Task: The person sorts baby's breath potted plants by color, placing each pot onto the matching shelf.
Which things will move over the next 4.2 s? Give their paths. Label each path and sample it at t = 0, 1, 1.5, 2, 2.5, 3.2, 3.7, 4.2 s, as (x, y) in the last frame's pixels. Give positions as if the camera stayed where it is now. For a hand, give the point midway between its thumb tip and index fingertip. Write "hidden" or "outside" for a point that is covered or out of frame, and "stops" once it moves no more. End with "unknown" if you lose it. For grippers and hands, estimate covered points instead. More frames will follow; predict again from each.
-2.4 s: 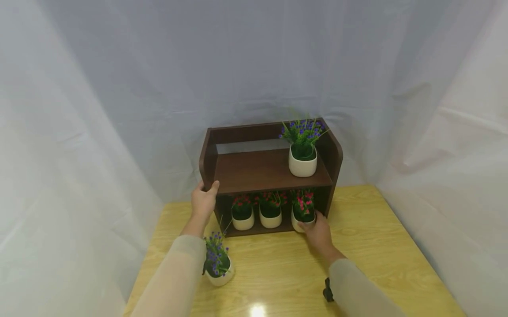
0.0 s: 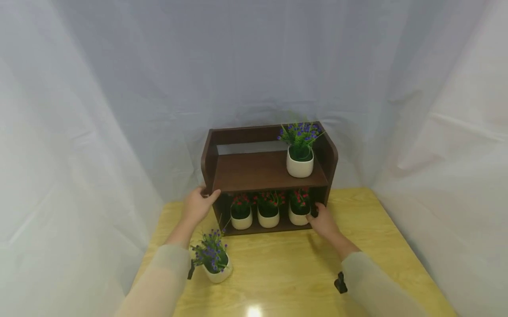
left hand: (208, 188) (174, 265) (198, 278) (204, 264) (211, 259) stops
right hand: (304, 207) (317, 174) (317, 170) stops

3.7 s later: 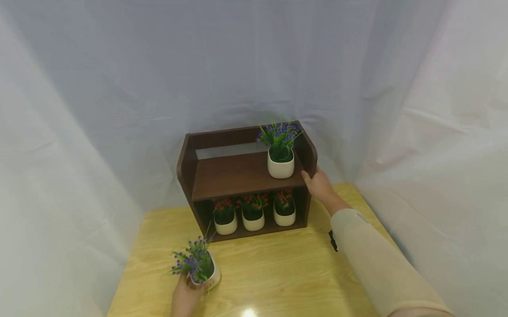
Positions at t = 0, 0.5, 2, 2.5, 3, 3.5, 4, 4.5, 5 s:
white pot with purple flowers: (200, 268) (203, 266) (220, 220) (225, 201) (227, 192) (226, 182) (226, 175) (226, 170) (226, 164)
left hand: (197, 268) (198, 268) (219, 223) (222, 206) (222, 197) (219, 185) (220, 178) (220, 170) (221, 167)

